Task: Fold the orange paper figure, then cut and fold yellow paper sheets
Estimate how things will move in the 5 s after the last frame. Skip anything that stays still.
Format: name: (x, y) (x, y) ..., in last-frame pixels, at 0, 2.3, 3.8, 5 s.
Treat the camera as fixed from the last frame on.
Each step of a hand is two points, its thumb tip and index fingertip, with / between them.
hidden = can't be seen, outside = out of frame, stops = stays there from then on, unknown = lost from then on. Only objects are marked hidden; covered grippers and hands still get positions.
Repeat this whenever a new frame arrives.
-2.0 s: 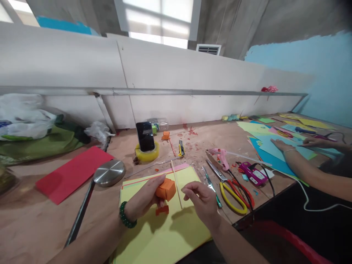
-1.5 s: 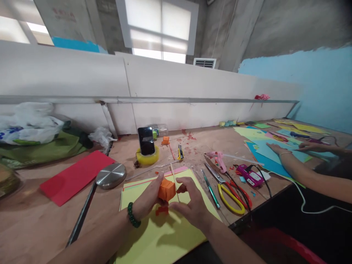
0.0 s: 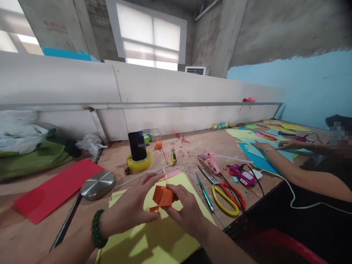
orange paper cube: (163, 197) (144, 192) (147, 203) (147, 200)
pink hot glue gun: (211, 161) (209, 160) (175, 201) (187, 197)
left hand: (159, 213)/(165, 178) (146, 199)/(149, 187) (151, 207)/(152, 195) (149, 207)/(152, 195)
right hand: (165, 204)/(163, 188) (206, 161)/(206, 159) (173, 216)/(170, 211) (180, 210)/(176, 203)

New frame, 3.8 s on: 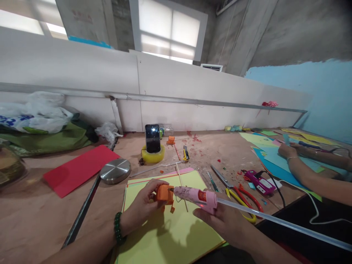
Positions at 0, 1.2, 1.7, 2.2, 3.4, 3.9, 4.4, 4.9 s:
orange paper cube: (164, 194) (165, 192) (166, 194) (163, 186) (160, 189) (165, 197) stops
orange paper music note: (171, 208) (171, 208) (171, 208) (171, 208) (178, 200) stops
pink hot glue gun: (198, 197) (211, 194) (243, 154) hidden (229, 165) stops
left hand: (169, 200)/(169, 188) (169, 199)/(169, 187) (170, 200)/(170, 189) (167, 194)/(164, 183) (160, 196)/(162, 183) (160, 204)/(167, 191) (162, 205)/(168, 193) (160, 208)/(168, 193)
right hand: (194, 212)/(189, 206) (202, 207)/(195, 200) (234, 158)/(240, 167) unknown

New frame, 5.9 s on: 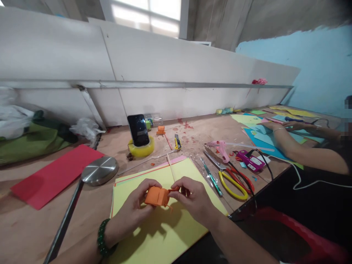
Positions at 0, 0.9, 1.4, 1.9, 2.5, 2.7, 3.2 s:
orange paper cube: (157, 197) (157, 196) (157, 196) (157, 197) (158, 208) (160, 200) (157, 196)
orange paper music note: (171, 197) (170, 197) (170, 200) (170, 199) (168, 221) (168, 218) hidden
left hand: (152, 205)/(160, 190) (153, 205)/(160, 189) (158, 205)/(161, 190) (156, 207)/(161, 190) (158, 211)/(166, 200) (158, 208)/(159, 176) (160, 207)/(158, 173)
right hand: (169, 192)/(171, 189) (167, 191)/(170, 189) (167, 194)/(171, 174) (170, 192)/(170, 178) (166, 202)/(165, 185) (164, 204)/(165, 184) (161, 210)/(162, 189)

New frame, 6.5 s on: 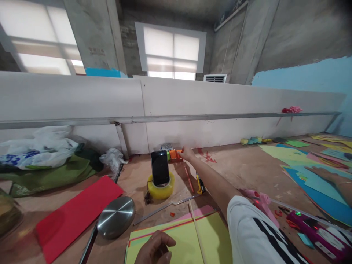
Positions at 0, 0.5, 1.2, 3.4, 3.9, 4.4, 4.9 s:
thin wooden stick: (197, 233) (197, 233) (195, 227) (254, 236) stops
yellow paper sheet: (184, 246) (184, 246) (184, 246) outside outside outside (176, 243)

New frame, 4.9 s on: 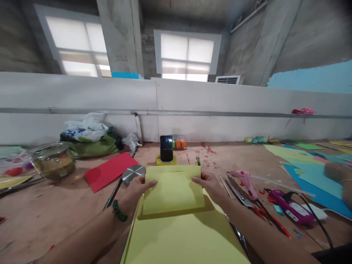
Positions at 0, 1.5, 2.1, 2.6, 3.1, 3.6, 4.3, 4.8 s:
left hand: (161, 181)/(160, 181) (156, 182)/(153, 189) stops
right hand: (191, 179)/(189, 178) (195, 177)/(194, 180) (196, 174)/(195, 180) (197, 175)/(197, 181) stops

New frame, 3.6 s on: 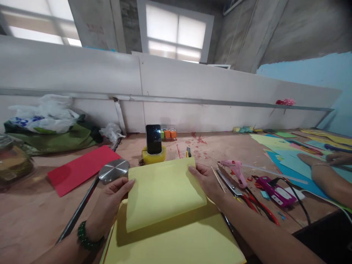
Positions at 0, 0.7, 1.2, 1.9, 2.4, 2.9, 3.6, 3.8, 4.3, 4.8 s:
yellow paper sheet: (164, 193) (165, 193) (164, 194) (164, 206) (164, 209) (169, 207) (169, 210) (169, 214) (171, 210) (175, 210)
left hand: (138, 181)/(135, 187) (138, 184)/(133, 189) (138, 182)/(133, 189) (138, 193)/(126, 199) (137, 194)/(140, 183) (161, 197)/(152, 205) (171, 221)/(173, 193) (172, 234)/(172, 192) (171, 250)/(172, 192) (174, 253)/(180, 206)
right hand: (188, 167)/(187, 173) (188, 168)/(188, 175) (188, 167)/(188, 175) (183, 182)/(192, 187) (184, 187)/(190, 189) (183, 187)/(185, 170) (183, 186)/(185, 168) (183, 194)/(177, 194) (180, 249)/(174, 246) (212, 244)/(204, 242)

